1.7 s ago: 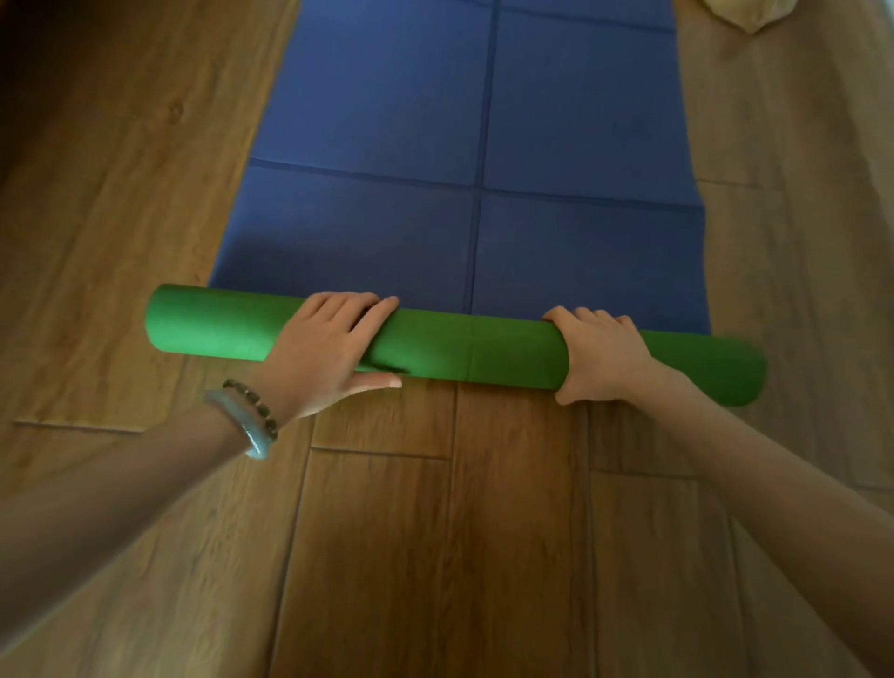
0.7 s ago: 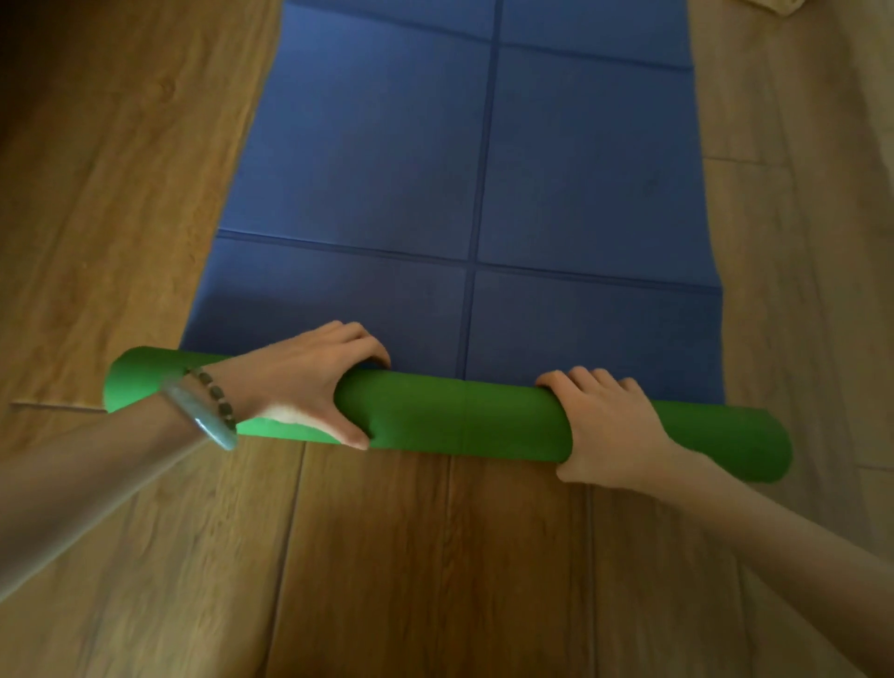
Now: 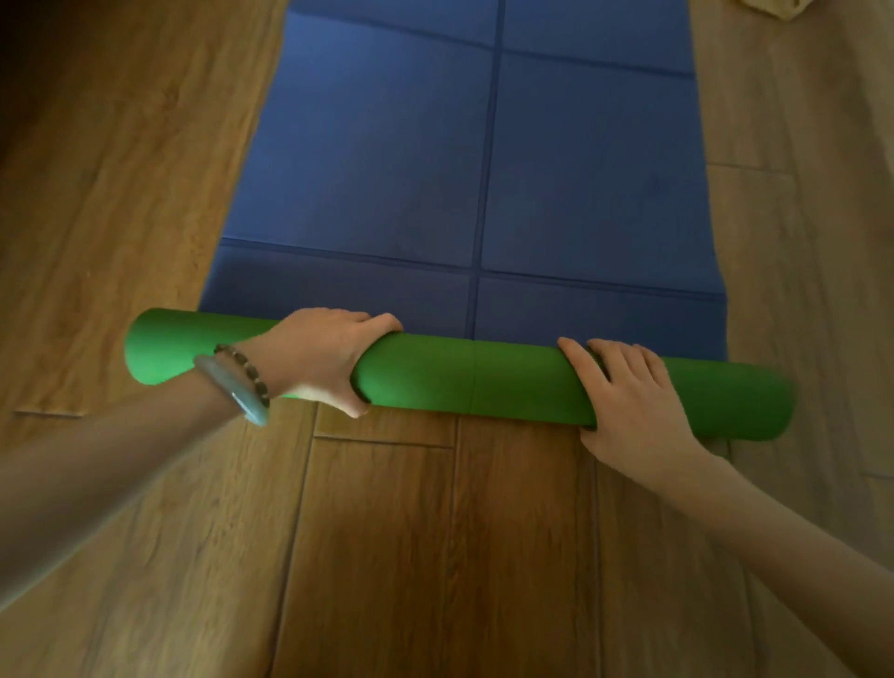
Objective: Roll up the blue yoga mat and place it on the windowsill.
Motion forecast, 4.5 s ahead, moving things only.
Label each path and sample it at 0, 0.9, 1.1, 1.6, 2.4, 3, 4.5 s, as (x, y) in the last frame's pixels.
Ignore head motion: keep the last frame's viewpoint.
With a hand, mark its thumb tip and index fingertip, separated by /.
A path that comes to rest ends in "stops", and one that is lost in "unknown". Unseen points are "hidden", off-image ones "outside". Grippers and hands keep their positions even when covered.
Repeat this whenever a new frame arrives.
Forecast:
blue and green yoga mat: (472, 238) (465, 261) (465, 280) (466, 263) (472, 228) (472, 208) (484, 242)
left hand: (368, 411)/(400, 334) (333, 453)/(360, 361) (336, 481)/(371, 396) (366, 461)/(383, 347) (380, 407)/(370, 295) (378, 363)/(389, 264) (365, 423)/(403, 334)
right hand: (586, 435)/(569, 344) (580, 471)/(542, 381) (572, 498)/(541, 398) (570, 451)/(537, 369) (574, 405)/(551, 309) (581, 372)/(576, 290) (587, 453)/(583, 354)

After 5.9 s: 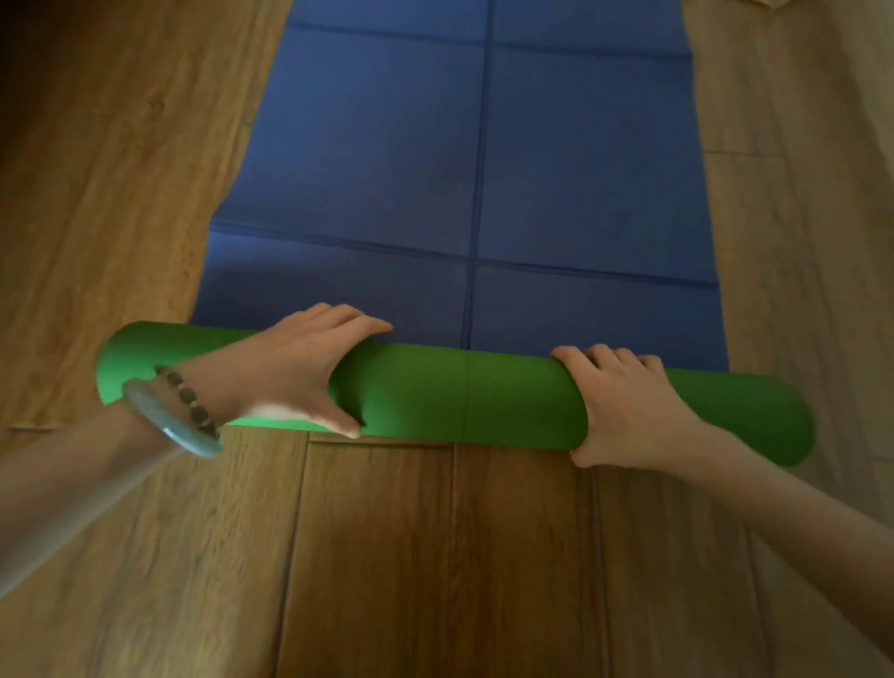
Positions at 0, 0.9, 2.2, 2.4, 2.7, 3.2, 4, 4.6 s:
blue and green yoga mat: (468, 252) (468, 206) (469, 263) (475, 258) (475, 244) (477, 225) (480, 192) (481, 176)
left hand: (360, 436)/(393, 325) (384, 380)/(399, 270) (353, 476)/(393, 359) (366, 457)/(415, 346) (368, 471)/(395, 337) (385, 405)/(421, 312) (376, 367)/(401, 267) (370, 357)/(392, 246)
right hand: (567, 454)/(549, 351) (563, 388)/(545, 283) (569, 474)/(544, 362) (577, 476)/(538, 370) (591, 439)/(536, 367) (567, 440)/(555, 314) (568, 394)/(568, 278) (559, 356)/(556, 247)

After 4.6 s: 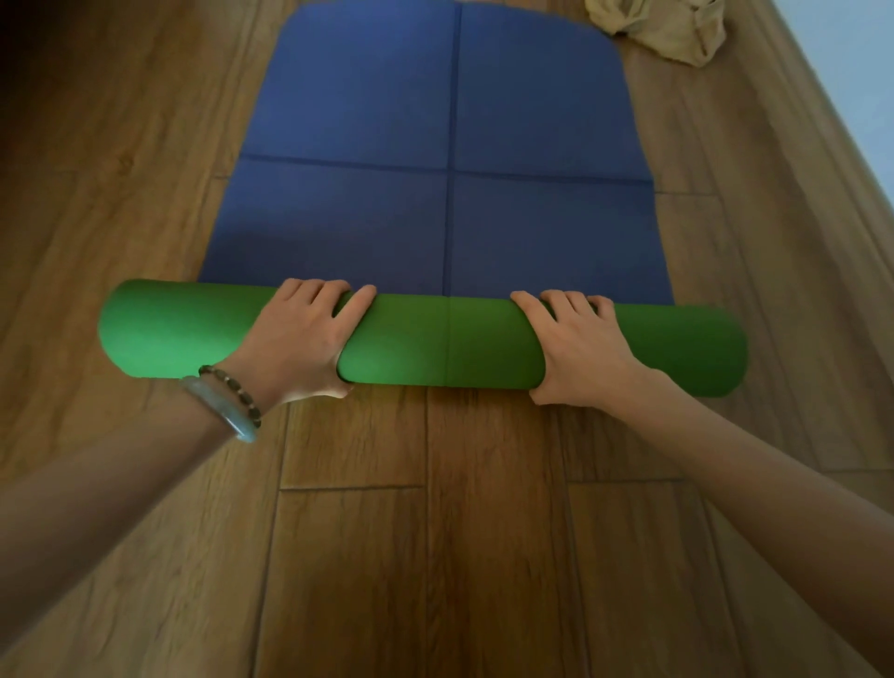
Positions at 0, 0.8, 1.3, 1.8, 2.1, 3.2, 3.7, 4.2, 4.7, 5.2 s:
blue and green yoga mat: (440, 224) (448, 283) (450, 266) (448, 253) (450, 246) (435, 291) (433, 273) (434, 256) (434, 335) (434, 340)
left hand: (341, 399)/(358, 291) (341, 464)/(381, 374) (353, 444)/(375, 325) (364, 396)/(392, 292) (372, 390)/(391, 273) (357, 432)/(382, 333) (369, 413)/(379, 315) (347, 409)/(359, 275) (324, 501)/(347, 371) (333, 482)/(378, 370)
right hand: (525, 389)/(515, 286) (527, 496)/(515, 373) (518, 431)/(492, 331) (523, 424)/(518, 315) (515, 396)/(502, 288) (502, 460)/(483, 343) (495, 420)/(483, 298) (515, 381)/(489, 270) (525, 488)/(488, 365) (510, 495)/(494, 364)

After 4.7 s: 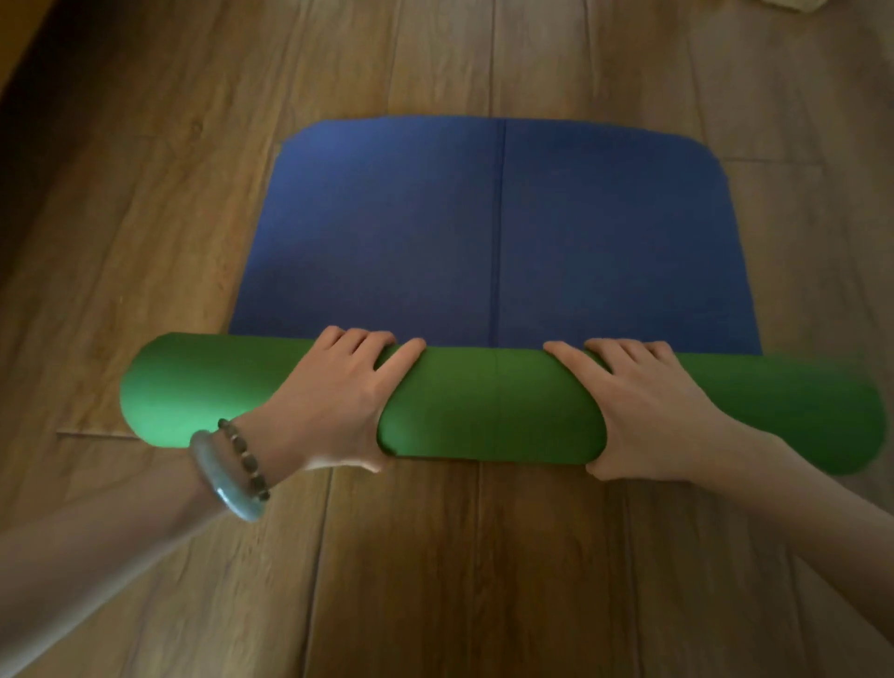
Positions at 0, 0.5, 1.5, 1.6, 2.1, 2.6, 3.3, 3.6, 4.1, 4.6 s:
blue and green yoga mat: (497, 308) (497, 313) (499, 285) (499, 277) (500, 277) (499, 332) (499, 299) (500, 295) (507, 403) (504, 385)
left hand: (381, 465)/(407, 340) (393, 448)/(437, 341) (414, 396)/(444, 266) (405, 398)/(421, 265) (388, 381)/(406, 263) (398, 421)/(429, 323) (421, 377)/(441, 247) (417, 366)/(441, 252) (420, 464)/(457, 354) (428, 462)/(444, 320)
right hand: (585, 471)/(552, 341) (568, 476)/(558, 340) (573, 408)/(564, 293) (574, 396)/(565, 283) (567, 383)/(547, 257) (563, 454)/(553, 304) (550, 373)/(540, 242) (549, 364)/(544, 248) (564, 469)/(525, 336) (562, 447)/(531, 305)

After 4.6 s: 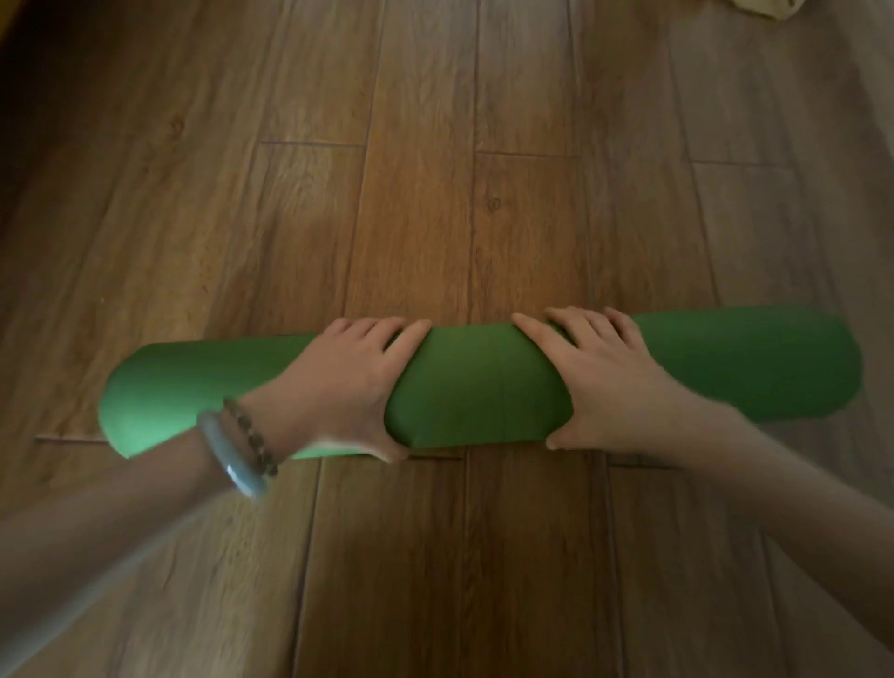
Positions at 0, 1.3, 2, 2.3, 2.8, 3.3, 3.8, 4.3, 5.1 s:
blue and green yoga mat: (489, 384) (497, 385) (328, 143) hidden hidden hidden hidden hidden hidden
left hand: (415, 462)/(430, 321) (424, 437)/(436, 355) unknown
right hand: (546, 445)/(515, 306) (544, 451)/(539, 400) unknown

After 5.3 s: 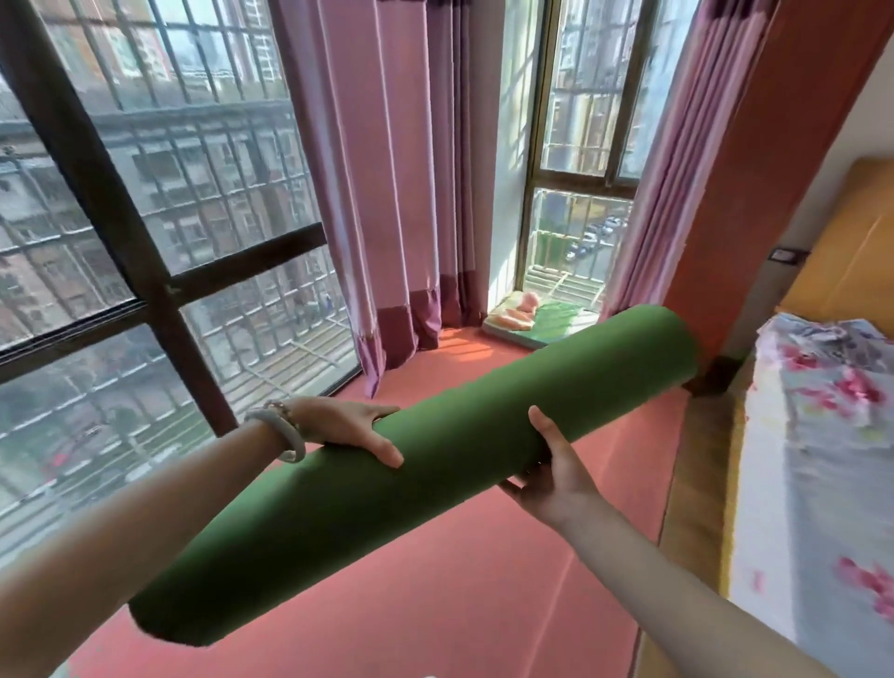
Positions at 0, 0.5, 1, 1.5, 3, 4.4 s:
blue and green yoga mat: (450, 450) (462, 307) (494, 241) (506, 209) (561, 237) (579, 317)
left hand: (399, 468)/(419, 435) (430, 308)/(446, 307) (475, 238)/(481, 246) (492, 203)/(497, 214) (551, 227)/(548, 242) (568, 310)/(564, 314)
right hand: (522, 414)/(508, 420) (507, 288)/(503, 304) (527, 224)/(524, 239) (533, 197)/(530, 212) (576, 227)/(575, 233) (587, 306)/(593, 325)

